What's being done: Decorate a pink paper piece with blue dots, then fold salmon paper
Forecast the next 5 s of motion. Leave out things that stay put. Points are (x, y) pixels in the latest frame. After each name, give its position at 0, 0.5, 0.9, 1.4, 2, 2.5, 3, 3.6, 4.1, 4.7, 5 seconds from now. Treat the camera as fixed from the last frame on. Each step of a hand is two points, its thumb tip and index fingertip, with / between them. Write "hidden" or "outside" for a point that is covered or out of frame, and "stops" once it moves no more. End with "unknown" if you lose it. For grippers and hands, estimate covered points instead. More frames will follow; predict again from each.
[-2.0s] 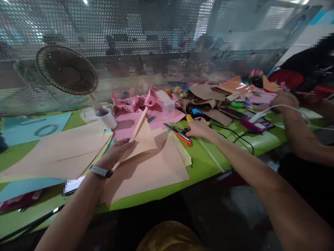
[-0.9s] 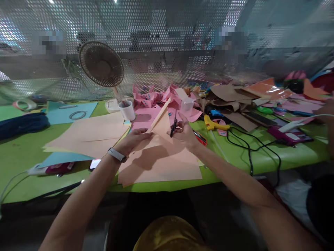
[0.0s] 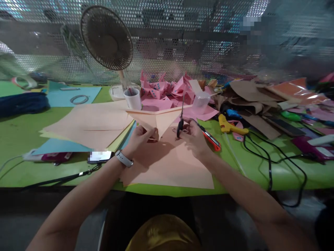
folded salmon paper: (157, 121) (142, 116) (139, 114) (140, 116) stops
black-handled scissors: (181, 123) (170, 139) (166, 143) (164, 147) stops
left hand: (160, 129)/(157, 132) (151, 123)/(147, 130) (145, 119)/(144, 121) (148, 121)/(150, 124) (147, 122)/(148, 128) (148, 123)/(145, 130) (149, 123)/(145, 132) (149, 123)/(145, 132) (149, 123)/(145, 133) (149, 122)/(148, 129) (148, 122)/(147, 126)
right hand: (173, 130)/(180, 119) (162, 147)/(167, 138) (160, 151)/(164, 147) (158, 156)/(161, 151) stops

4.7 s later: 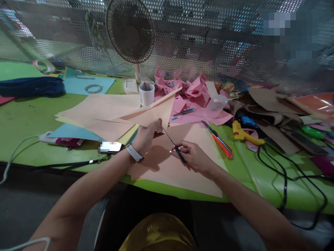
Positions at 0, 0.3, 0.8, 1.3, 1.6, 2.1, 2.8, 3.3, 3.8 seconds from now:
folded salmon paper: (156, 113) (157, 112) (160, 116) (161, 115) (161, 115) (164, 117) (164, 118) (165, 120) (166, 122)
left hand: (164, 119)/(161, 126) (164, 119)/(161, 123) (156, 114)/(154, 121) (157, 114)/(157, 121) (157, 114)/(156, 122) (159, 116)/(159, 124) (159, 117)/(159, 124) unknown

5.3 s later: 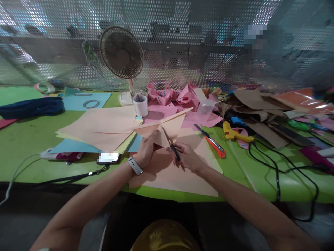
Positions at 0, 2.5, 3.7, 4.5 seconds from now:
folded salmon paper: hidden (152, 126) (161, 136) (170, 153)
black-handled scissors: (171, 145) (170, 148) (228, 145) (228, 145)
right hand: (165, 151)/(170, 152) (164, 155)/(165, 153) (226, 143)/(226, 139) (179, 155)/(178, 157)

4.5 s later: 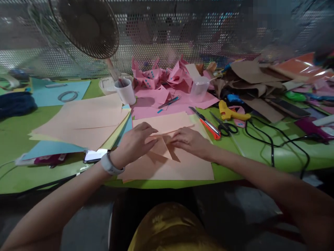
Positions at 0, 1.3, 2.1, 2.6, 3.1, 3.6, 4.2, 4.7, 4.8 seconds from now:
left hand: (157, 140)/(158, 134) (155, 134)/(159, 131) (155, 143)/(158, 141) (165, 161)/(166, 140) (165, 162)/(167, 141) (166, 161)/(166, 142) (166, 162)/(166, 142) (165, 140)/(156, 144) (167, 139)/(157, 146)
right hand: (172, 143)/(172, 145) (167, 137)/(168, 132) (167, 135)/(167, 129) (168, 135)/(166, 129) (167, 135)/(165, 131) (169, 144)/(164, 132) (178, 148)/(177, 138) (172, 143)/(182, 145) (173, 143)/(182, 145)

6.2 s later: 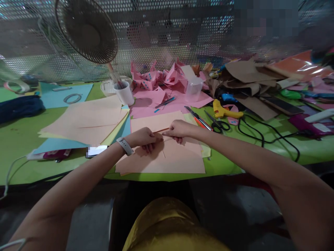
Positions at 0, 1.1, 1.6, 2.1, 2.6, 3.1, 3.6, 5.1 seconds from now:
left hand: (166, 141)/(153, 149) (169, 142)/(153, 149) (170, 143)/(154, 148) (171, 142)/(155, 148) (165, 144)/(150, 151) (157, 138)/(150, 147) (153, 158)/(154, 136) (152, 158)/(158, 144)
right hand: (162, 136)/(174, 140) (163, 137)/(174, 139) (165, 142)/(173, 139) (166, 143)/(175, 139) (166, 144)/(175, 139) (172, 144)/(175, 141) (163, 151)/(177, 150) (156, 140)/(158, 137)

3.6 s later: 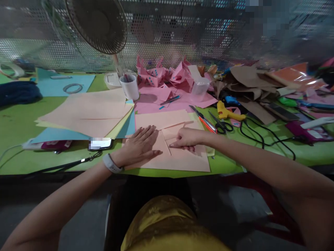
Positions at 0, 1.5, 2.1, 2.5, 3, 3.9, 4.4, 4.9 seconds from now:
left hand: (158, 154)/(159, 132) (158, 154)/(163, 140) (158, 150)/(160, 139) (161, 152)/(164, 136) (154, 140)/(164, 136) (154, 144)/(164, 138) (157, 145)/(164, 139) (158, 146)/(163, 140)
right hand: (168, 148)/(182, 147) (161, 136)/(163, 134) (168, 134)/(164, 132) stops

